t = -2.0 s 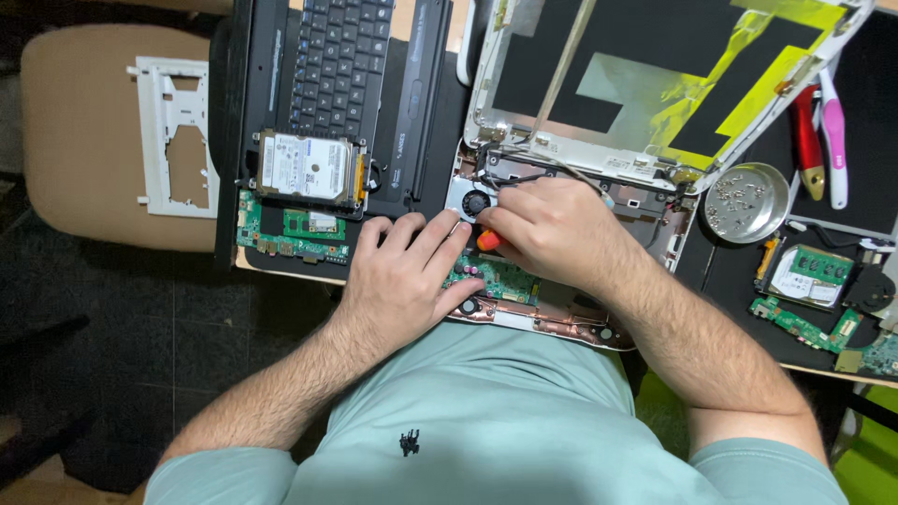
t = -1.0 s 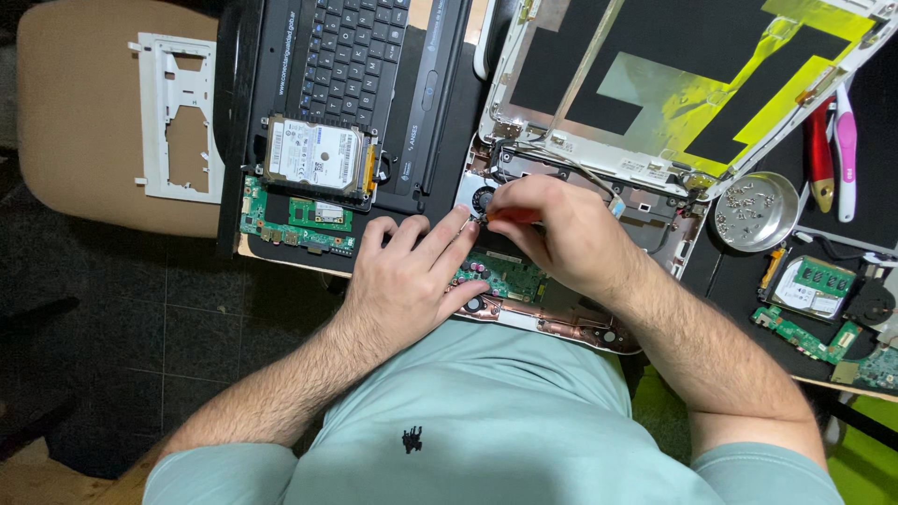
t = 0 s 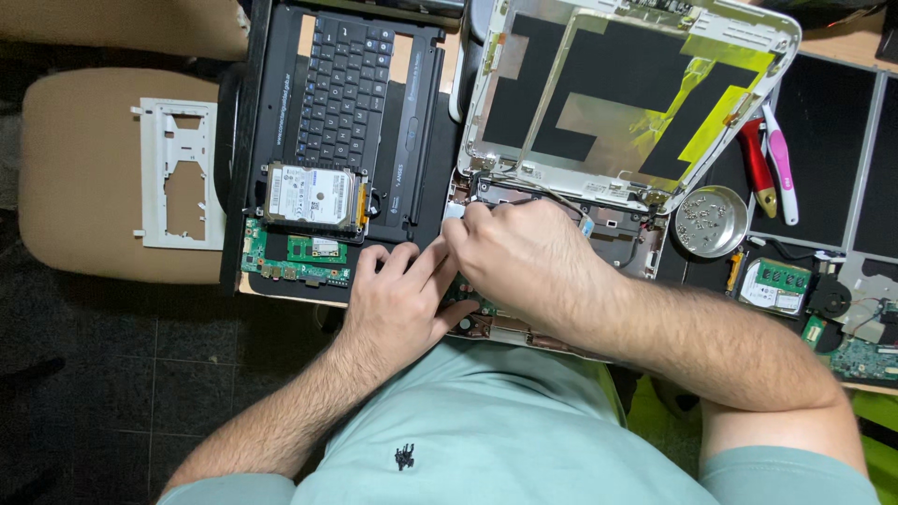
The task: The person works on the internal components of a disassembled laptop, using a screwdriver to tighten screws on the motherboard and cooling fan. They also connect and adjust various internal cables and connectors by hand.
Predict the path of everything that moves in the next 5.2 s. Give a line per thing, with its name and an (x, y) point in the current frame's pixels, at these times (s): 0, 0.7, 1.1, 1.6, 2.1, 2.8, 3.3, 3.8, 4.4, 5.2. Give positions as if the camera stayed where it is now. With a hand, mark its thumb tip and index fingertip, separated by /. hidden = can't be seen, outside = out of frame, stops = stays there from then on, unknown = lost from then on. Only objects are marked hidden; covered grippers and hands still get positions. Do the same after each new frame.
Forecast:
left hand: (477, 299)/(454, 259) (475, 296)/(447, 276) (476, 295)/(452, 265) (480, 293)/(450, 271) stops
right hand: (474, 242)/(478, 240) (463, 255)/(469, 250) (472, 247)/(476, 245) (472, 248)/(472, 244) (474, 252)/(472, 248) (461, 257)/(462, 257) (466, 253)/(466, 250) (463, 255)/(464, 253) (471, 246)/(465, 242) (465, 247)/(470, 252)

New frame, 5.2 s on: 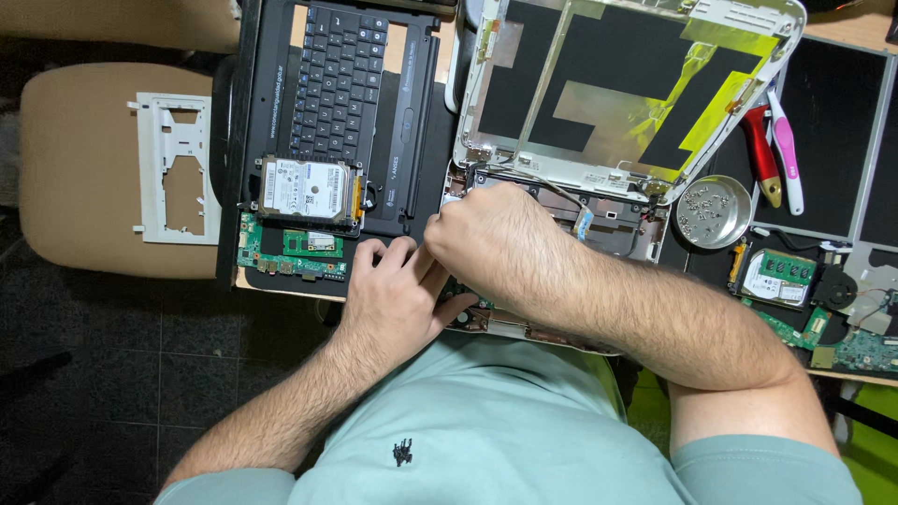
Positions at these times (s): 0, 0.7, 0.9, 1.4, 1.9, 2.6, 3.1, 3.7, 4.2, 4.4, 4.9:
red-orange screwdriver: hidden (520, 211) (544, 185) (484, 158) (473, 141) (451, 171) (451, 173) (506, 151) (608, 177) (600, 185) (589, 193)
left hand: (470, 297)/(443, 269) (481, 299)/(459, 238) (489, 292)/(458, 236) (505, 329)/(481, 230) (502, 320)/(482, 225) (501, 314)/(481, 227) (502, 315)/(483, 227) (503, 300)/(480, 225) (493, 227)/(494, 216) (494, 216)/(492, 216) (503, 207)/(505, 207)
right hand: (460, 241)/(465, 246) (520, 223)/(517, 219) (526, 201)/(517, 178) (471, 176)/(489, 130) (479, 164)/(493, 100) (463, 181)/(469, 151) (458, 186)/(465, 159) (497, 174)/(519, 114) (582, 196)/(626, 144) (574, 206)/(607, 159) (563, 212)/(590, 164)

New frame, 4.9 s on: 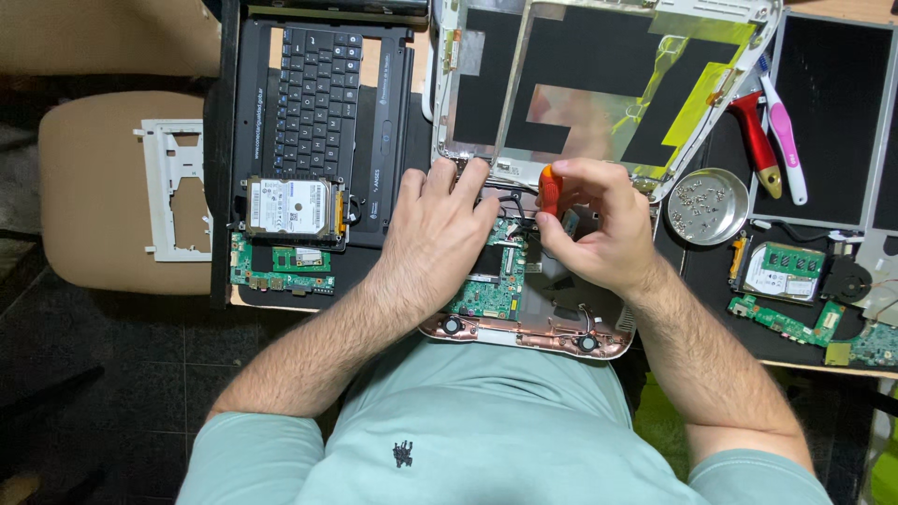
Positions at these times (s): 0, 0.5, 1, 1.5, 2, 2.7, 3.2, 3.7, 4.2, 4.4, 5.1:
red-orange screwdriver: (549, 196) (565, 193) (651, 245) (670, 290) (664, 274) stops
left hand: (479, 212)/(479, 212) (459, 245)/(447, 248) (465, 292)/(446, 297) (471, 277)/(461, 277) (491, 234)/(479, 236) (478, 242)/(475, 238) (480, 246)/(472, 230) (473, 239)/(472, 234) (470, 239)/(469, 234) (469, 240)/(469, 235) (467, 257)/(457, 245)
right hand: (540, 214)/(561, 164) (559, 202)/(566, 153) (644, 262)/(668, 216) (661, 310)/(680, 273) (675, 286)/(690, 273) (499, 224)/(504, 238) (494, 225)/(505, 234) (490, 231)/(494, 233) (480, 236)/(483, 235) (480, 238)/(482, 235) (482, 229)/(491, 230)

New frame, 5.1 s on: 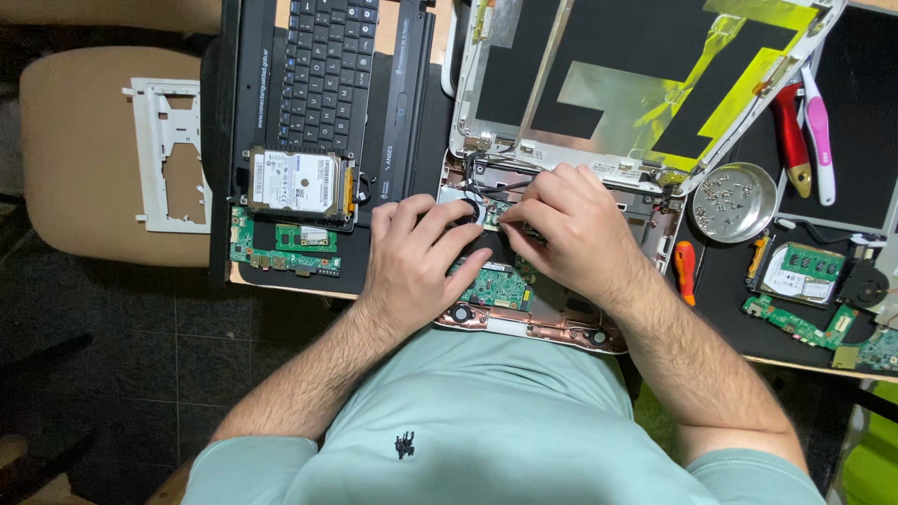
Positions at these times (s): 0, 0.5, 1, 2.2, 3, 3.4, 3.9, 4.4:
left hand: (487, 246)/(478, 232) (481, 242)/(478, 235) (482, 242)/(481, 234) (481, 246)/(479, 230) (482, 247)/(476, 234) (484, 246)/(478, 216) (478, 228)/(469, 203) (455, 177)/(470, 156)
right hand: (504, 216)/(513, 218) (501, 213)/(510, 218) (501, 214)/(508, 217) (493, 222)/(503, 235) (498, 224)/(506, 234) (517, 222)/(527, 219) (512, 213)/(519, 211) (527, 184)/(520, 185)

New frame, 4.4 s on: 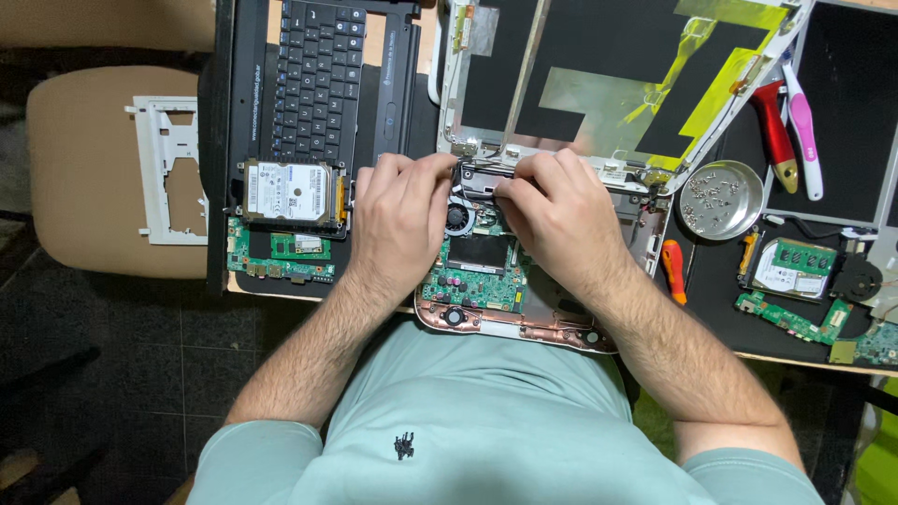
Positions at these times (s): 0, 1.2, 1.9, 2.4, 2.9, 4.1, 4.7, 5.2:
left hand: (441, 181)/(455, 161) (455, 176)/(459, 139) (438, 178)/(447, 151) (440, 195)/(456, 159) (448, 190)/(461, 165) (443, 195)/(455, 195) (463, 196)/(466, 198) (451, 198)/(447, 199)
right hand: (513, 187)/(506, 188) (499, 206)/(496, 202) (496, 205)/(495, 202) (497, 206)/(496, 203) (498, 205)/(494, 196) (512, 204)/(518, 207) (526, 186)/(515, 181) (534, 192)/(524, 191)

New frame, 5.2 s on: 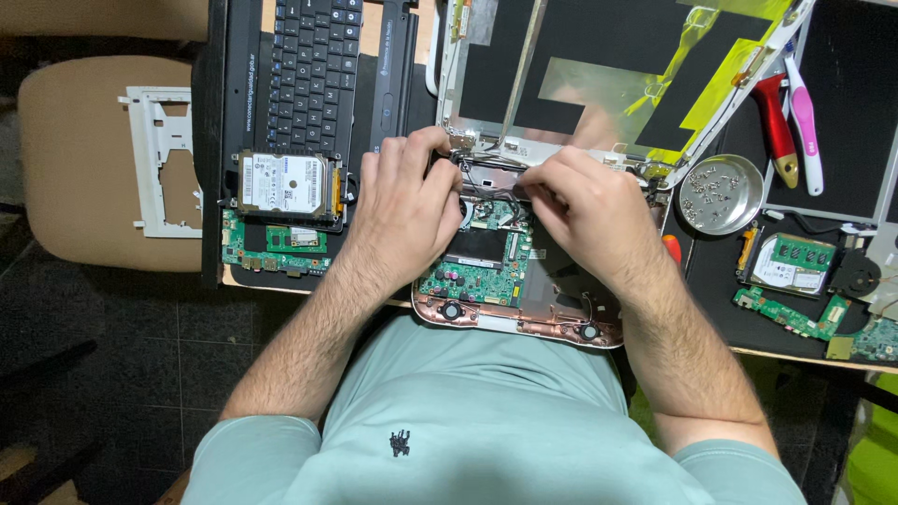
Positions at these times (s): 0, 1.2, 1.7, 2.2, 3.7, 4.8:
black display cable: (495, 194) (484, 191) (484, 191) (484, 192) (484, 192) (469, 193)
left hand: (450, 191)/(447, 192) (457, 211)/(452, 205) (463, 228)/(454, 199) (471, 228)/(452, 193) (474, 233)/(452, 187) (470, 237)/(449, 188)
right hand: (535, 186)/(525, 184) (506, 201)/(508, 186) (506, 201)/(506, 186) (503, 203)/(501, 188) (499, 208)/(491, 188) (478, 210)/(455, 161)

